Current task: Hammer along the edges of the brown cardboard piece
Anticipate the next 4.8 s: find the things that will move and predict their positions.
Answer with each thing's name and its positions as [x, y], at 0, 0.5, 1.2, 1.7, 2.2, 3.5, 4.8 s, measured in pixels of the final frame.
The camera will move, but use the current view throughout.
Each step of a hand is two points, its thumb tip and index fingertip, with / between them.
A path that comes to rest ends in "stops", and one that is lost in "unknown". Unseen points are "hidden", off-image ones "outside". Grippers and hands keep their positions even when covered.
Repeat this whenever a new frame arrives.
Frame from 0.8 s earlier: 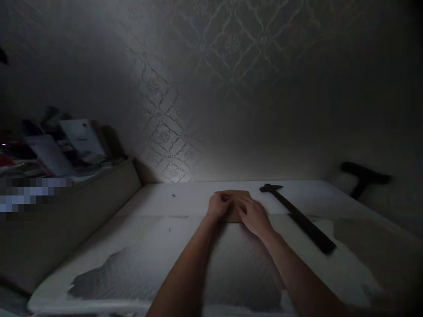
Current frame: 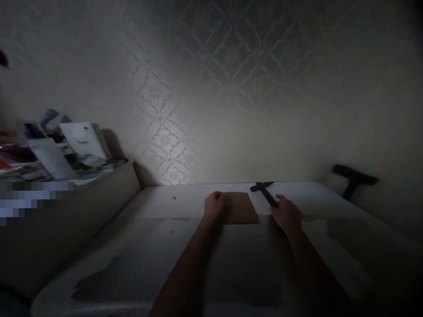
dark hammer: [270, 199] [234, 193] [252, 185] [240, 193] [241, 194] [242, 192] [237, 194]
brown cardboard piece: [237, 208] [237, 208] [235, 207] [228, 198] stops
left hand: [224, 196]/[225, 195] [241, 195]/[242, 200] [243, 230]/[247, 214] [241, 212]/[237, 200] [243, 217]/[232, 201] stops
right hand: [275, 206]/[274, 196] [246, 205]/[242, 193] [256, 201]/[257, 201] [251, 205]/[250, 203] [252, 206]/[250, 201] [252, 206]/[249, 200] [249, 207]/[247, 200]

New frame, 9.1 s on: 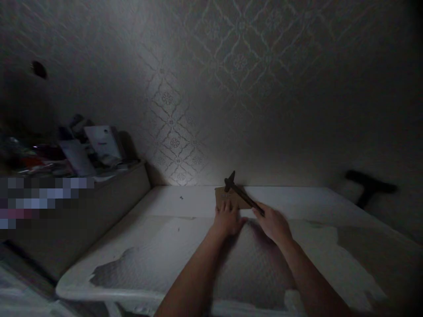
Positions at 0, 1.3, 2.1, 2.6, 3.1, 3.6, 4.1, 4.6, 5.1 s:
dark hammer: [244, 196] [247, 196] [248, 196] [265, 194] [268, 200] [267, 201] [267, 201] [275, 210] [275, 210]
left hand: [248, 218]/[238, 203] [249, 219]/[238, 203] [248, 219]/[238, 204] [248, 225]/[241, 214] unknown
right hand: [255, 209]/[253, 203] [257, 209]/[255, 205] [258, 208]/[257, 205] [275, 207]/[276, 206] [281, 214]/[282, 211] [279, 214]/[281, 211] [277, 214]/[280, 210] [258, 212]/[257, 205] [243, 216]/[243, 207]

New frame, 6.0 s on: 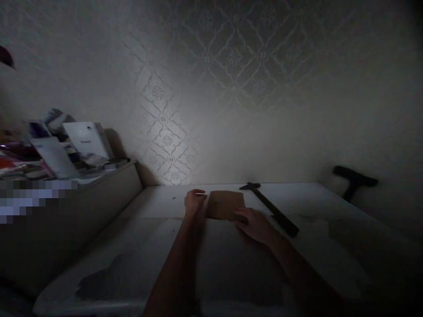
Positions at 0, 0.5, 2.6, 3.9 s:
dark hammer: [270, 206] [270, 206] [260, 192] [235, 197]
right hand: [237, 222]/[232, 213] [238, 224]/[228, 220] [266, 201]/[268, 196] [248, 211]/[242, 201]

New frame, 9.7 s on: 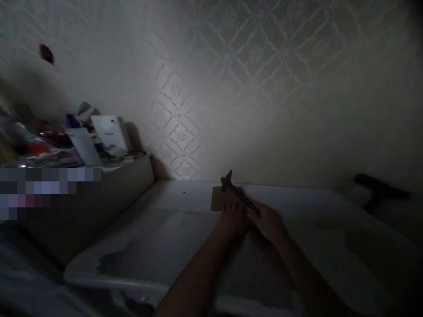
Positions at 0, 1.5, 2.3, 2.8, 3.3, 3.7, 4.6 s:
dark hammer: [241, 195] [239, 196] [242, 195] [244, 196] [245, 196] [250, 197] [240, 197]

